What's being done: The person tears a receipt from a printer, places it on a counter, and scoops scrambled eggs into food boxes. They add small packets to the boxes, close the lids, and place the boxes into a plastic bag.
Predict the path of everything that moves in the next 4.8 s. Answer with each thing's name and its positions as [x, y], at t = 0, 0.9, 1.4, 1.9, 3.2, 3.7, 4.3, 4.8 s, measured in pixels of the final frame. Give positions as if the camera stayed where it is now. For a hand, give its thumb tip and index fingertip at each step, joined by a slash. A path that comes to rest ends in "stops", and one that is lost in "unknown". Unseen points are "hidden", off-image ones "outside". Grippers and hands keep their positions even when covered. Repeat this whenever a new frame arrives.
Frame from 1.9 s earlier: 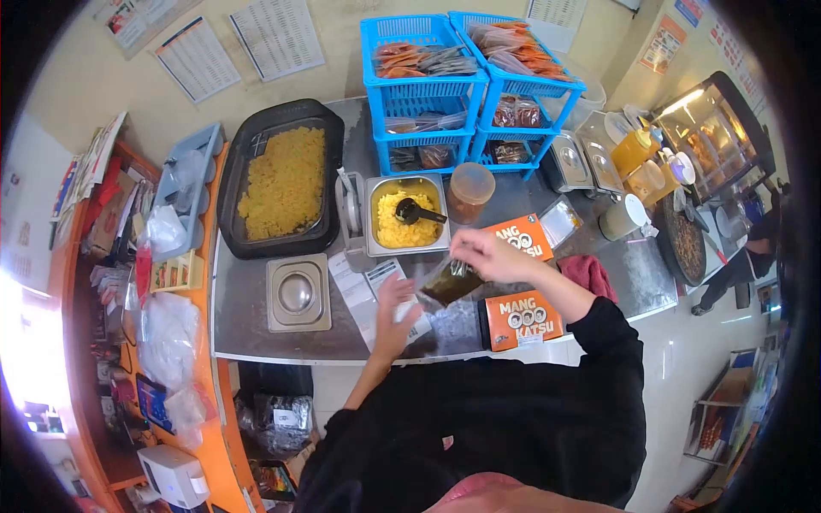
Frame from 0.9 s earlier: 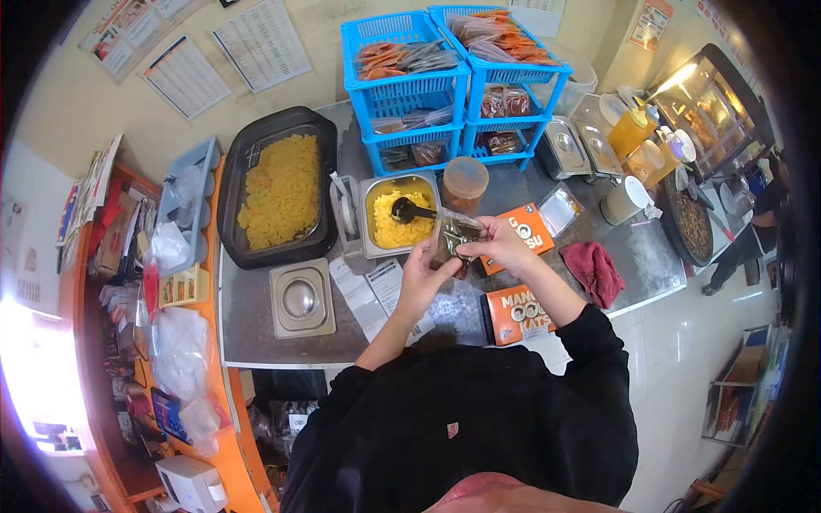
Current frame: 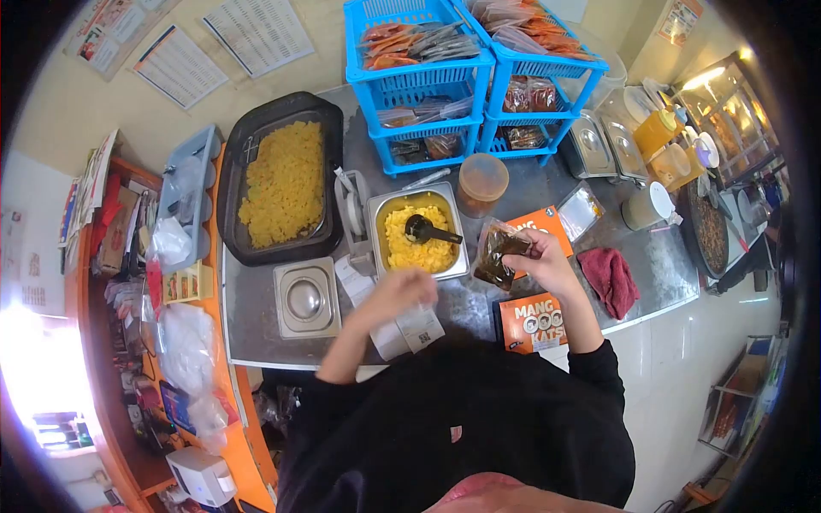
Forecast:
dark sauce packet: [500, 255] [560, 273] [549, 311] [551, 293] stops
white label backing strip: [359, 289] [359, 289] [359, 289] [359, 289] [370, 302] [376, 338] [389, 358] [432, 355]
printed receipt: [417, 323] [417, 323] [445, 292] [435, 303] stops
left hand: [433, 279]/[433, 284] [450, 166]/[423, 159] [479, 335]/[474, 301] [465, 348]/[460, 322] [382, 338]/[363, 319] [359, 329]/[336, 313] [381, 348]/[372, 327] [401, 337]/[406, 327]
right hand: [505, 262]/[502, 243] [569, 267]/[566, 252] [524, 346]/[547, 316] [497, 340]/[511, 316] [388, 329]/[389, 312] [373, 333]/[371, 316] [393, 356]/[394, 347] [477, 362]/[480, 360]

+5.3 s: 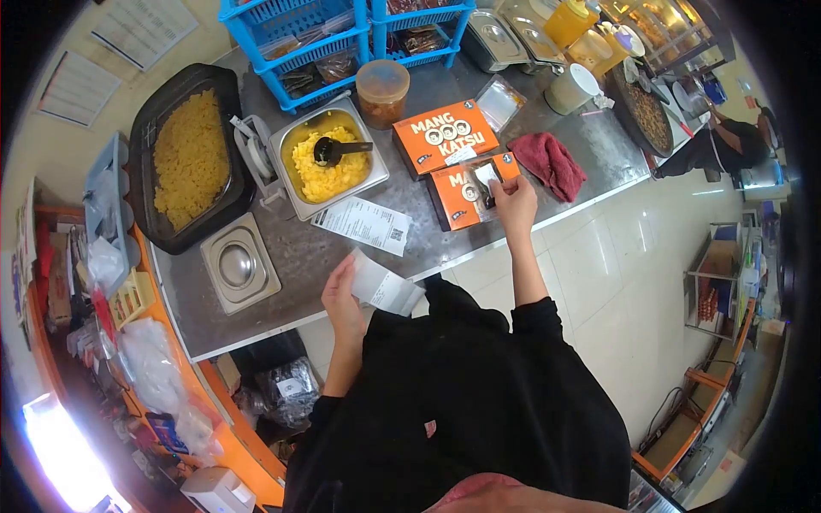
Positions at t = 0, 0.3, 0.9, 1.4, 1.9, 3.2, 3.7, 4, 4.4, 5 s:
white label backing strip: [386, 286] [370, 287] [317, 272] [317, 265] [303, 257] stops
left hand: [348, 268]/[350, 257] [333, 275]/[334, 265] [304, 239]/[298, 227] [288, 222]/[283, 223] [306, 230]/[282, 224] [367, 264]/[336, 233] [369, 263]/[335, 232] [367, 262]/[336, 231] [373, 260]/[338, 230] [291, 245]/[275, 231]
right hand: [494, 184]/[507, 184] [476, 184]/[489, 156] [344, 298]/[335, 269] [377, 269]/[365, 246] [375, 283]/[365, 256] [357, 244]/[369, 246] [371, 233]/[381, 237] [358, 245]/[371, 248] [376, 228]/[390, 235] [358, 266]/[354, 251]

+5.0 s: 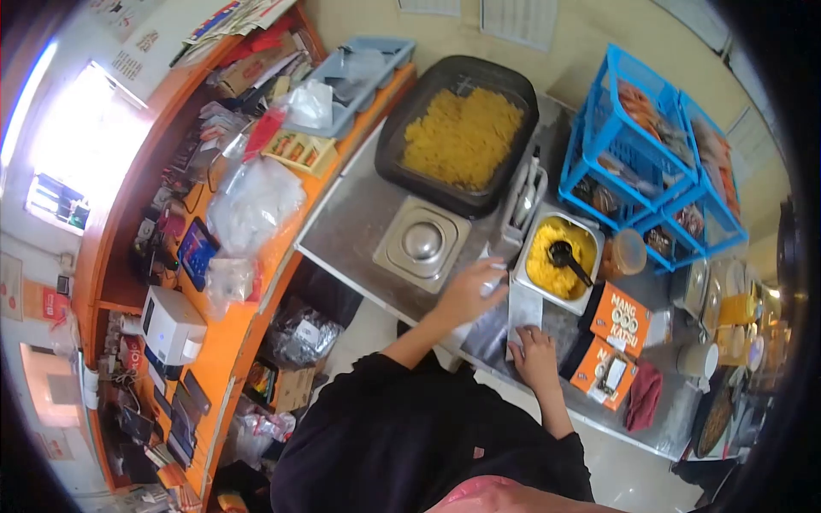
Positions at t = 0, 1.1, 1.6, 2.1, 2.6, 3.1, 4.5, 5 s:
plastic-wrapped cutlery: hidden hidden [390, 43] [501, 240] [555, 340] [619, 329] [619, 339] [619, 339]
clear plastic bag: hidden hidden hidden hidden hidden hidden [243, 202] [346, 295]
left hand: [500, 290]/[500, 269] [348, 45]/[349, 45] [348, 36]/[351, 38] [455, 224]/[458, 229] [532, 376]/[542, 358] [434, 323]/[435, 311] [204, 216]/[207, 189] [333, 259]/[369, 233]
right hand: [510, 345]/[517, 333] [419, 316]/[427, 319] [391, 234]/[400, 229] [449, 305]/[459, 307] [570, 378]/[583, 363] [577, 346]/[605, 331] [295, 142]/[300, 163] [363, 305]/[352, 291]

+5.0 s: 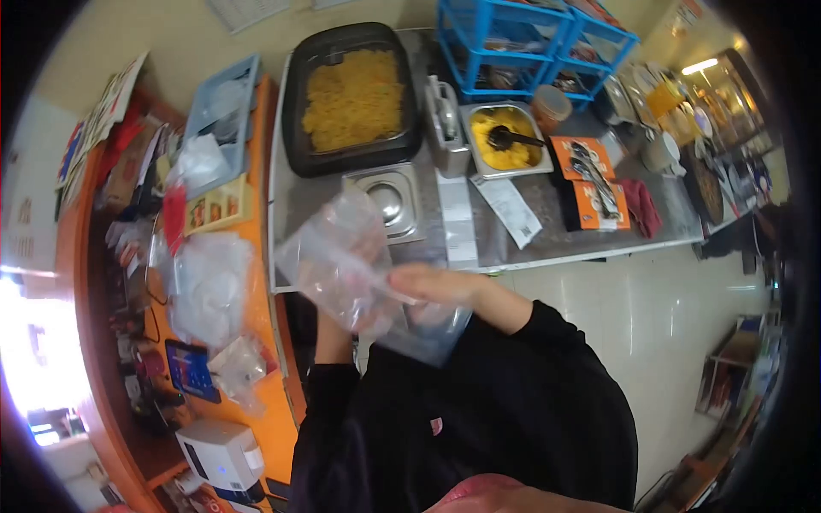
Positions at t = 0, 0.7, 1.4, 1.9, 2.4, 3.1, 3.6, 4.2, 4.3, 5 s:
dark sauce packet: [607, 206] [607, 206] [607, 206] [607, 206] [607, 206] [607, 206] [607, 206] [626, 203] [629, 202] [655, 198]
plastic-wrapped cutlery: [590, 173] [590, 173] [590, 173] [590, 173] [590, 173] [594, 144] [620, 142] [630, 154] stops
clear plastic bag: [366, 280] [552, 303] [527, 312] [512, 338] [571, 296] [615, 253] [608, 243] [611, 212] [619, 205] [577, 218]
orange Mang Katsu box: [598, 205] [598, 205] [598, 205] [598, 205] [598, 205] [598, 205] [598, 205] [603, 204] [604, 203] [660, 189]
left hand: [331, 257]/[343, 215] [520, 327]/[516, 317] [435, 306]/[436, 294] [461, 360]/[463, 344] [555, 354]/[552, 337] [571, 261]/[575, 262] [582, 245]/[583, 253] [583, 249]/[583, 219] [588, 249]/[599, 215] [555, 234]/[538, 217]
right hand: [392, 272]/[366, 274] [615, 272]/[607, 271] [604, 319]/[615, 324] [580, 313]/[586, 305] [603, 235]/[602, 233] [607, 171]/[606, 158] [620, 157]/[624, 148] [605, 229]/[602, 195] [604, 228]/[602, 190] [656, 216]/[657, 160]

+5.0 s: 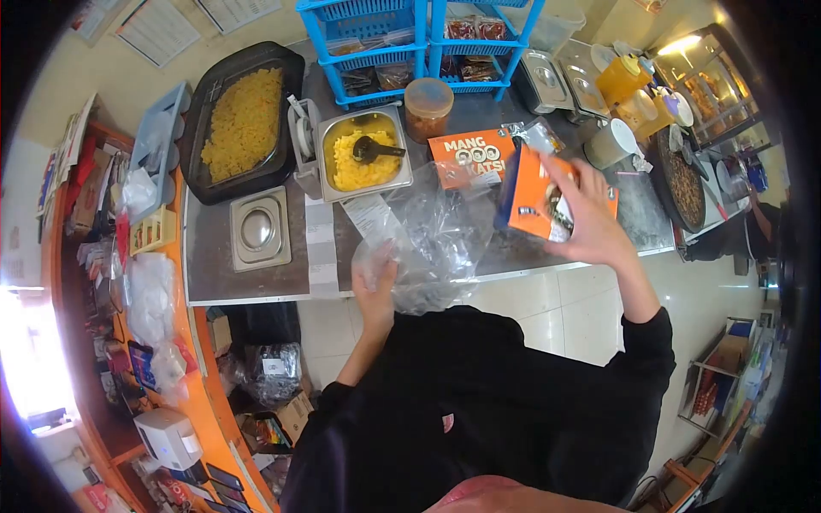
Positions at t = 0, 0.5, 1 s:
dark sauce packet: [561, 212] [424, 262] [508, 270]
clear plastic bag: [430, 244] [422, 259] [457, 288]
orange Mang Katsu box: [555, 201] [419, 253] [513, 270]
left hand: [391, 265]/[376, 245] [360, 273]/[355, 277] [376, 293]/[405, 254]
right hand: [548, 240]/[542, 160] [419, 283]/[413, 219] [513, 294]/[481, 251]

